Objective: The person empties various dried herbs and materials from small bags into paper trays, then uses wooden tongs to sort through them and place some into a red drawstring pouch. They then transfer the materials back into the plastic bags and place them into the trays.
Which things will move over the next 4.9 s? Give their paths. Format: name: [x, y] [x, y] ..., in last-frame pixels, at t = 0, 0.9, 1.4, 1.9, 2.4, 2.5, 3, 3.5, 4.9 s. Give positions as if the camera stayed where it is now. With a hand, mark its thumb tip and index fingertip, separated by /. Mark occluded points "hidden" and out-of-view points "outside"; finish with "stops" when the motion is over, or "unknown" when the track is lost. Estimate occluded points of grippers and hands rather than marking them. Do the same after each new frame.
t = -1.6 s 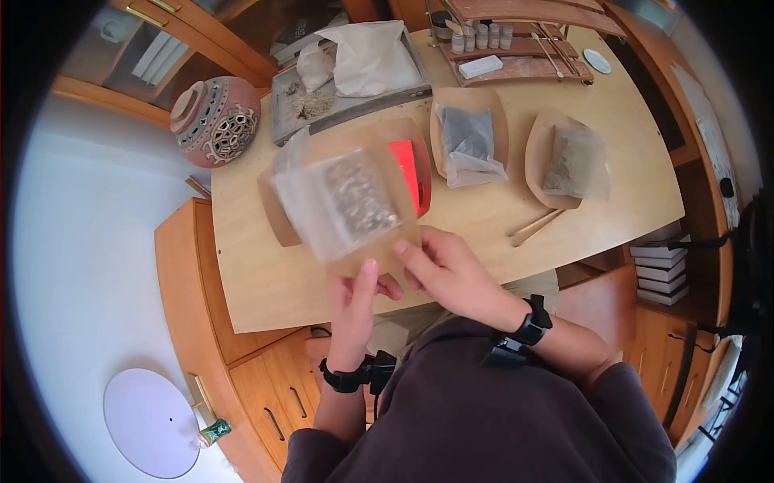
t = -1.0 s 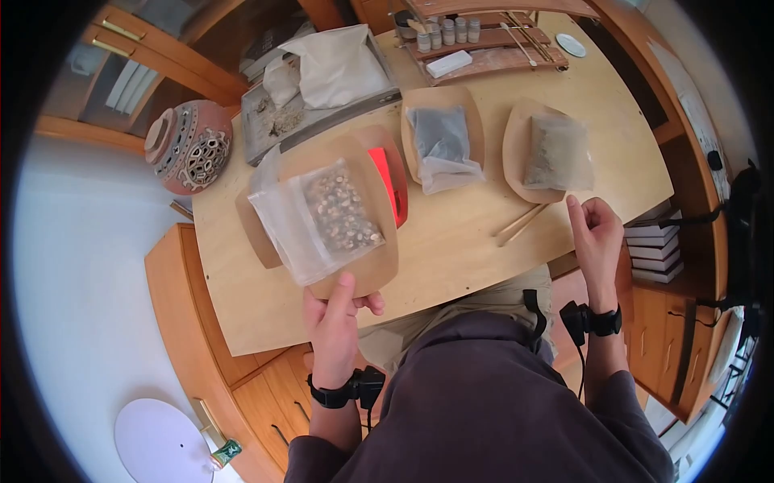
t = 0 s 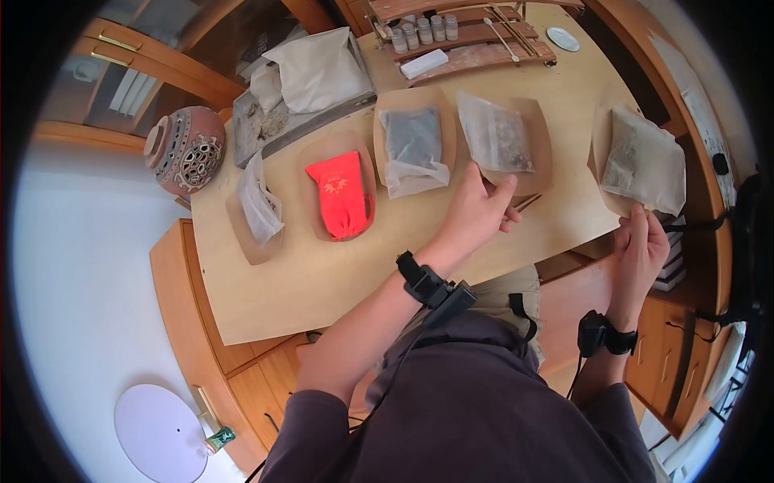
paper tray for brown herb pieces: [510, 147] [480, 145] [480, 145] [491, 128] [496, 128] [496, 128] [496, 128] [501, 128] [501, 135]
translucent bag for brown herb pieces: [496, 135] [464, 133] [464, 133] [479, 119] [483, 118] [483, 118] [483, 118] [486, 123] [483, 129]
paper tray for green herbs: [625, 163] [213, 257] [219, 251] [211, 254] [211, 254] [211, 254] [212, 252] [218, 253] [223, 255]
translucent bag of green herbs: [642, 163] [226, 233] [224, 239] [214, 240] [214, 240] [214, 240] [212, 238] [218, 238] [222, 241]
brown dried herb pieces: [512, 140] [472, 137] [472, 137] [488, 123] [495, 120] [495, 120] [495, 120] [499, 124] [499, 129]
left hand: [512, 177]/[498, 171] [225, 298]/[226, 281] [226, 274]/[229, 268] [250, 279]/[242, 269] [272, 265]/[264, 252] [271, 265]/[264, 252] [253, 276]/[243, 254] [251, 279]/[240, 265] [344, 252]/[338, 229]
right hand: [639, 203]/[624, 221] [349, 291]/[352, 282] [457, 216]/[460, 207] [491, 173]/[492, 162] [451, 192]/[443, 171] [450, 187]/[442, 169] [477, 182]/[473, 159] [494, 182]/[494, 172] [486, 214]/[482, 186]

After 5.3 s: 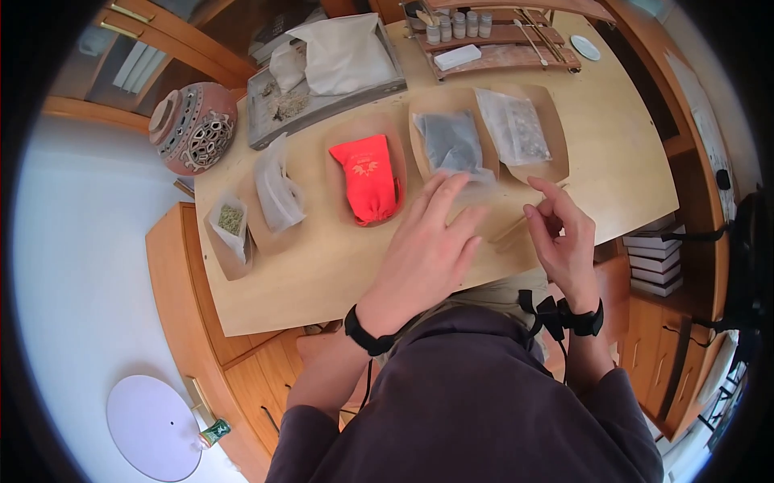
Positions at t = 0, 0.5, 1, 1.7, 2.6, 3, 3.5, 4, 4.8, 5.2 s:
translucent bag for brown herb pieces: [514, 127] [514, 127] [514, 127] [514, 127] [514, 127] [507, 123] [538, 111] [536, 110] [528, 114] [532, 115]
brown dried herb pieces: [526, 128] [526, 128] [526, 128] [526, 128] [526, 128] [523, 118] [561, 111] [552, 98] [532, 123] [526, 134]
left hand: [470, 239]/[480, 211] [460, 252]/[465, 237] [369, 269]/[364, 285] stops
right hand: [530, 210]/[530, 181] [544, 197]/[546, 171] [558, 204]/[562, 190] [555, 203]/[556, 188] [560, 194]/[565, 176] [514, 135]/[534, 115] [548, 114]/[548, 101] [543, 102]/[559, 72] [539, 92]/[547, 87] [542, 90]/[552, 90]

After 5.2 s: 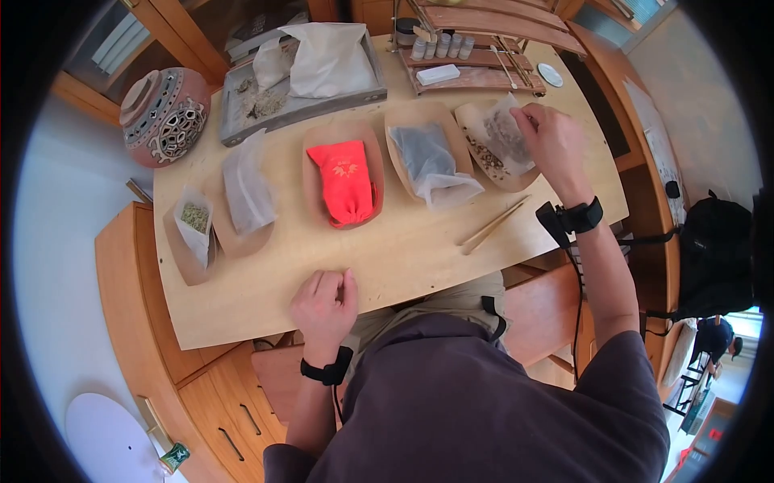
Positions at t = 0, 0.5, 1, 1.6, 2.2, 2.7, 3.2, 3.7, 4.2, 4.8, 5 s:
translucent bag for brown herb pieces: [505, 130] [508, 128] [514, 134] [519, 131] [515, 128] [515, 127] [515, 122] [515, 118] [525, 116] [541, 113] [539, 115]
left hand: [347, 273]/[341, 291] [348, 272]/[339, 290] [396, 246]/[390, 227] [483, 125]/[489, 96] [486, 117]/[481, 114] [489, 117]/[498, 112] [496, 116]/[508, 104] [480, 112]/[492, 95] [483, 118]/[489, 90] [518, 138]/[510, 80] [516, 139]/[505, 88]
right hand: [516, 110]/[524, 110] [514, 114]/[515, 110] [523, 117]/[526, 113] [526, 120]/[526, 116] [546, 165]/[551, 152] [545, 157]/[544, 152] [546, 155]/[546, 148] [551, 151]/[552, 146] [558, 148]/[558, 148] [565, 142]/[564, 147] [564, 145]/[561, 144]

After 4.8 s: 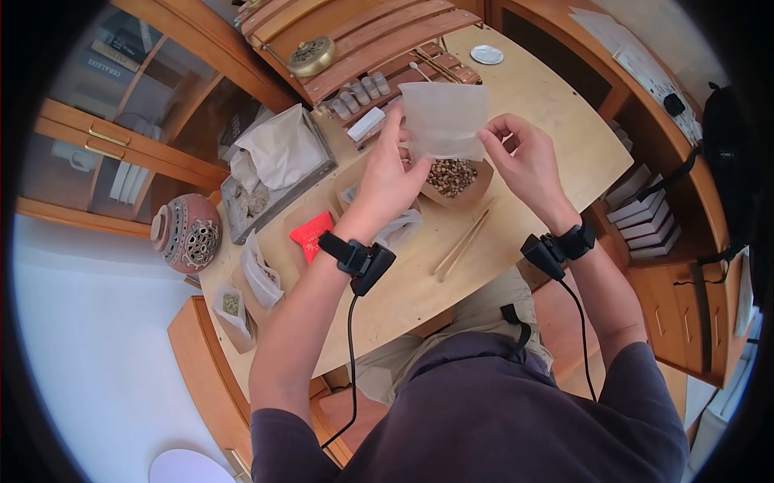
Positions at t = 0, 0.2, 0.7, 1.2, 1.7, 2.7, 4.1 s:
left hand: [433, 158]/[403, 105] [434, 158]/[407, 113] [435, 152]/[426, 143] [437, 157]/[425, 135] [435, 152]/[424, 128] [441, 150]/[429, 125] [429, 148]/[422, 127]
right hand: [482, 133]/[489, 137] [487, 136]/[488, 135] [470, 158]/[477, 123] [460, 152]/[470, 117] [460, 149]/[470, 116] [462, 141]/[472, 119] [470, 148]/[471, 129]

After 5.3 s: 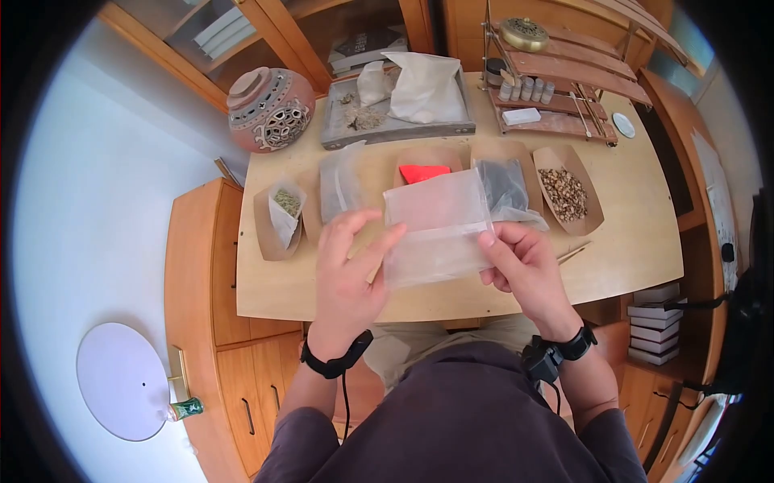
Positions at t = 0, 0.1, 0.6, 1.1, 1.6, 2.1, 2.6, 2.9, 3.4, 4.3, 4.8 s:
translucent bag for brown herb pieces: [439, 227] [420, 226] [296, 113] [312, 114] [317, 120] stops
left hand: [382, 256]/[401, 225] [364, 253]/[375, 226] [283, 134]/[278, 139] [310, 134]/[310, 137] [404, 217]/[405, 204] [422, 274]/[425, 266] [390, 284]/[391, 278] [399, 294]/[398, 276] [392, 282]/[390, 279] [392, 279]/[390, 277] [424, 202]/[424, 176]
right hand: [480, 235]/[466, 244] [480, 235]/[465, 245] [469, 283]/[469, 286] [475, 285]/[476, 285] [475, 289]/[477, 285] [469, 285]/[470, 283] [382, 292]/[382, 275] [298, 298]/[279, 256] [386, 275]/[377, 236] [425, 271]/[416, 248] [462, 282]/[459, 263]

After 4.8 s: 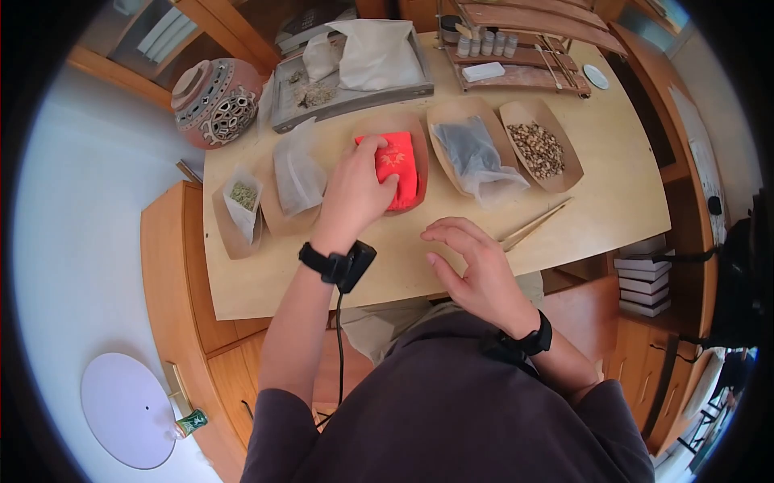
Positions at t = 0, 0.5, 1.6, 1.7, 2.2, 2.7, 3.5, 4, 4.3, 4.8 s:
red drawstring pouch: [394, 169] [407, 225] [424, 263] [423, 264] [429, 269] [424, 264] [423, 259] [420, 268] [413, 265] [425, 204]
left hand: [385, 173]/[381, 145] [391, 195]/[400, 174] [420, 270]/[424, 261] [422, 276]/[425, 266] [418, 281]/[422, 272] [418, 277]/[420, 265] [409, 279]/[404, 271] [407, 287]/[390, 280] [403, 282]/[380, 284] [393, 243]/[381, 244]
right hand: [435, 256]/[429, 236] [434, 244]/[436, 200] [441, 271]/[442, 257] [441, 273]/[443, 264] [459, 278]/[450, 271] [452, 274]/[443, 267] [465, 276]/[471, 263] [460, 282]/[465, 267] [459, 267]/[450, 221] [479, 207]/[438, 175]

